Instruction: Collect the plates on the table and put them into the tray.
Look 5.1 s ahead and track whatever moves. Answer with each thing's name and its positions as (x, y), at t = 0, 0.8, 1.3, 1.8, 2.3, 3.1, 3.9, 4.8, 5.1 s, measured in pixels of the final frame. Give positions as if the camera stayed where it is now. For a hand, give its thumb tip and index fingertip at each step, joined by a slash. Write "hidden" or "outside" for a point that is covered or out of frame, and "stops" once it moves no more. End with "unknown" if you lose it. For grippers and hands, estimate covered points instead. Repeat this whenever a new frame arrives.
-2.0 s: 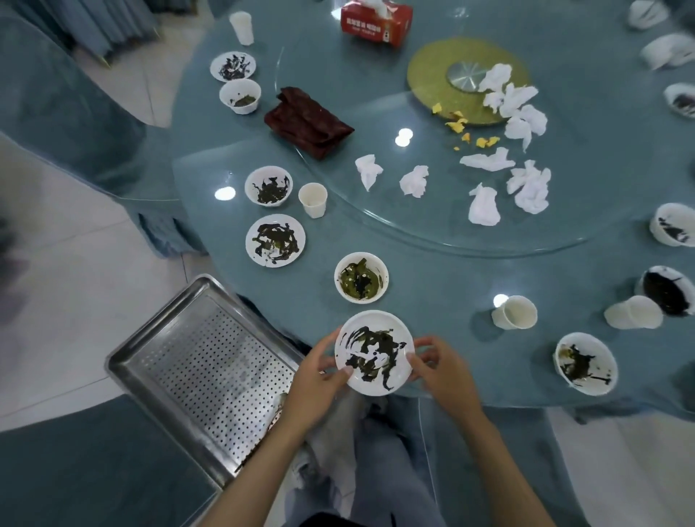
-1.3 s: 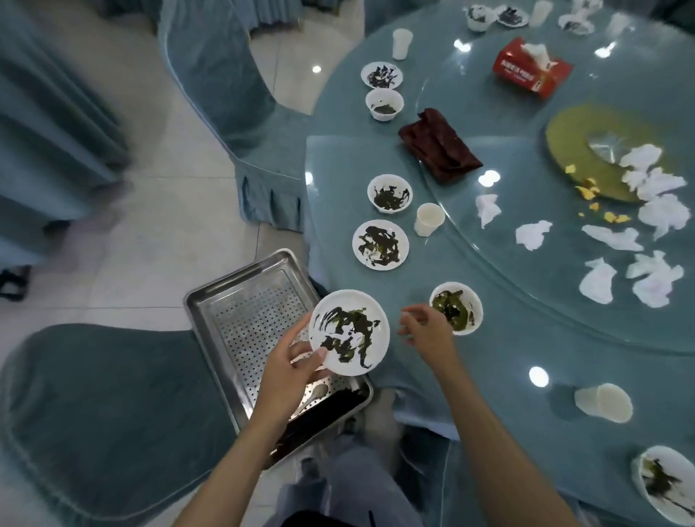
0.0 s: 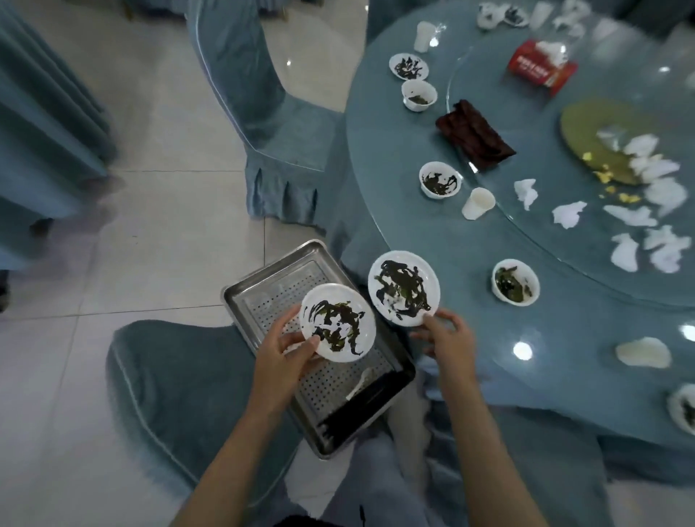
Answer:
small white dirty plate: (404, 288) (247, 363) (67, 273) (88, 163) (174, 56) outside outside outside hidden
small white dirty plate: (408, 67) (408, 67) (408, 67) (408, 67) (408, 67) (408, 67) (408, 66) outside outside
left hand: (320, 340)/(304, 307) (211, 381)/(206, 333) (43, 281)/(49, 243) (66, 169)/(72, 143) (150, 59)/(157, 38) outside outside outside outside
right hand: (426, 317)/(432, 313) (298, 385)/(305, 373) (119, 307)/(135, 294) (166, 200)/(180, 194) (241, 119)/(248, 121) (330, 43)/(332, 50) (397, 78)/(393, 73) outside outside

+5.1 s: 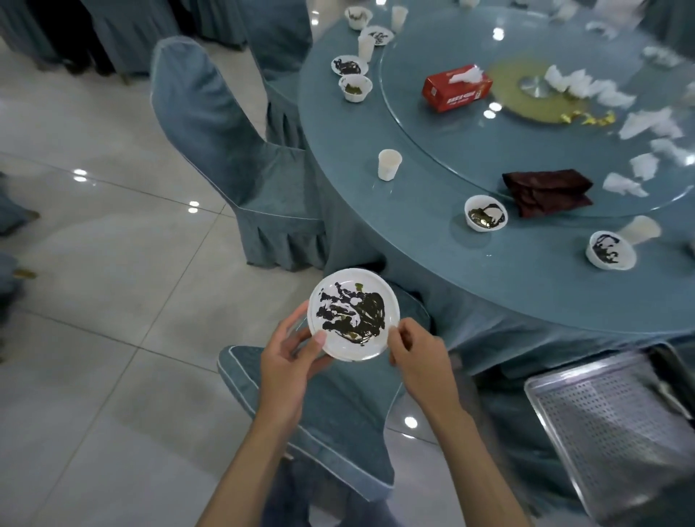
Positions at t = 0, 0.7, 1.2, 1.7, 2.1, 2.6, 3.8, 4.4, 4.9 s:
small white dirty plate: (353, 314) (187, 231) (174, 158) (139, 62) (103, 17) outside outside outside outside
left hand: (326, 334)/(311, 306) (155, 241)/(150, 216) (150, 168)/(145, 149) (112, 66)/(108, 53) (82, 18)/(80, 7) outside outside outside outside
right hand: (394, 327)/(397, 349) (225, 244)/(227, 234) (233, 170)/(231, 171) (197, 103)/(201, 104) (165, 52)/(168, 55) (186, 20)/(190, 23) outside (321, 61)/(324, 68) (335, 74)/(333, 78)

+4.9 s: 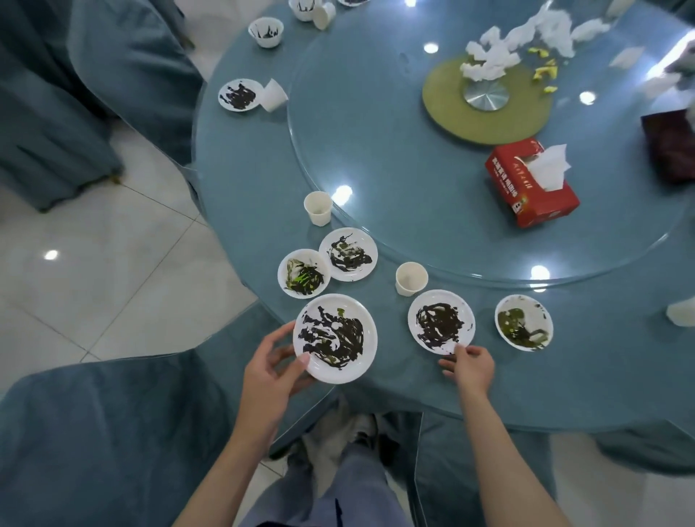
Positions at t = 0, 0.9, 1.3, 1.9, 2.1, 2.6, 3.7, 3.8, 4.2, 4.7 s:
small white dirty plate: (441, 322) (310, 363) (302, 325) (279, 277) (281, 282) (269, 296) hidden hidden hidden hidden
small white dirty plate: (347, 253) (347, 253) (347, 253) (347, 253) (347, 253) (353, 263) (279, 446) (272, 457) (170, 475) outside
left hand: (311, 358)/(301, 327) (266, 377)/(262, 335) (266, 335)/(264, 302) (251, 292)/(241, 268) (253, 298)/(244, 272) (240, 315)/(229, 285) (225, 479)/(218, 432) (214, 497)/(209, 448) (110, 514)/(105, 473) outside
right hand: (458, 349)/(461, 353) (349, 382)/(350, 376) (337, 338)/(333, 337) (364, 279)/(363, 284) (365, 278)/(363, 283) (369, 283)/(369, 286) (325, 473)/(326, 467) (320, 484)/(321, 473) (215, 503)/(223, 476) (32, 423)/(42, 408)

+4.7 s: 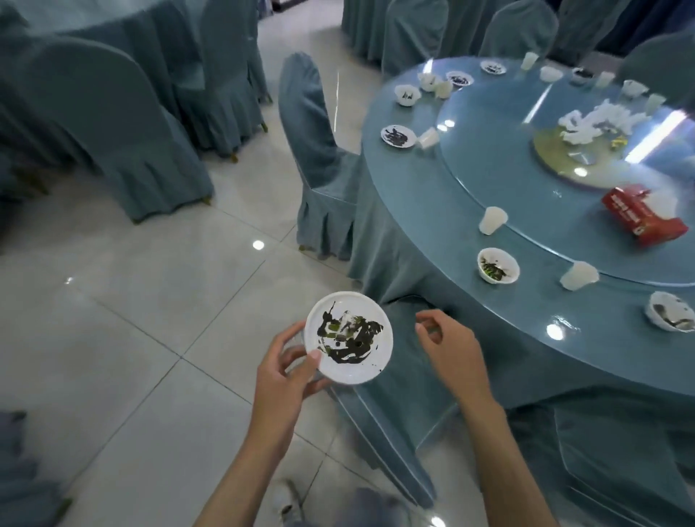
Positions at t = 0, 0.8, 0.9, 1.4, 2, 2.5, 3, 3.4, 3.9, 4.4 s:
small white dirty plate: (349, 337) (270, 177) (269, 156) (271, 92) (327, 80) (345, 70) (335, 50) (313, 14) hidden hidden
small white dirty plate: (397, 136) (397, 136) (397, 136) (397, 136) (397, 136) (396, 134) (383, 98) (341, 30) (335, 17) (359, 21)
left hand: (319, 348)/(308, 322) (245, 180)/(242, 165) (245, 160)/(243, 144) (252, 94)/(254, 81) (311, 77)/(316, 69) (331, 63)/(336, 56) (323, 49)/(328, 41) (305, 19)/(311, 13) (322, 9)/(331, 6) (349, 14)/(359, 13)
right hand: (419, 325)/(417, 317) (321, 197)/(321, 201) (320, 181)/(319, 184) (317, 133)/(316, 135) (367, 136)/(365, 135) (393, 142)/(389, 148) (377, 106)/(377, 110) (336, 36)/(337, 39) (341, 25)/(341, 23) (363, 30)/(363, 30)

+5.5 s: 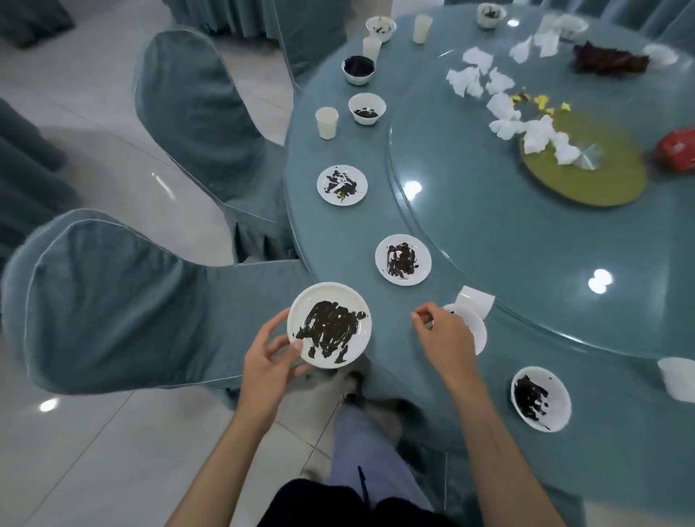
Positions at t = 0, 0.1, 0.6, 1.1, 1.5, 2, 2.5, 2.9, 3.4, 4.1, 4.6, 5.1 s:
small white dirty plate: (329, 325) (331, 300) (327, 245) (283, 244) (225, 257) hidden hidden hidden hidden hidden hidden hidden
small white dirty plate: (403, 260) (403, 260) (403, 261) (381, 256) (317, 273) (256, 305) (178, 304) (49, 286) outside (111, 121) (156, 68) (218, 80)
left hand: (304, 344)/(293, 314) (305, 323)/(294, 295) (303, 270)/(292, 247) (265, 269)/(257, 246) (224, 281)/(224, 254) (203, 313)/(205, 280) (121, 319)/(129, 284) outside outside (72, 106)/(87, 89) (132, 56)/(150, 45) (197, 65)/(215, 54)
right hand: (417, 316)/(416, 321) (421, 293)/(421, 298) (429, 264)/(435, 266) (402, 271)/(406, 268) (335, 298)/(340, 294) (288, 323)/(292, 313) (205, 318)/(216, 299) (73, 303)/(82, 285) (46, 243)/(55, 237) (169, 180)/(176, 179) (186, 151)/(193, 153) (251, 168)/(255, 171)

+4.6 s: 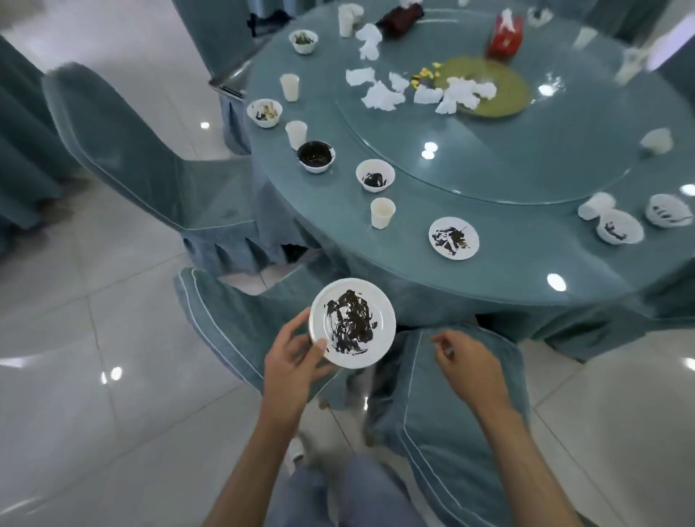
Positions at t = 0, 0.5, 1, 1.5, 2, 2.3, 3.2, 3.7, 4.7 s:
small white dirty plate: (352, 323) (367, 265) (358, 240) (312, 237) (195, 220) hidden hidden hidden hidden
small white dirty plate: (454, 238) (454, 238) (455, 234) (433, 250) (268, 229) (219, 206) (146, 117) (47, 60) outside
left hand: (326, 342)/(313, 313) (341, 278)/(334, 253) (337, 250)/(331, 228) (291, 248)/(287, 227) (176, 229)/(176, 207) (170, 205)/(171, 186) (109, 110)/(116, 93) (8, 52)/(11, 38) outside
right hand: (439, 347)/(434, 343) (448, 297)/(446, 296) (457, 252)/(453, 261) (434, 274)/(435, 274) (277, 250)/(277, 244) (241, 222)/(245, 210) (160, 129)/(170, 116) (65, 61)/(66, 49) outside

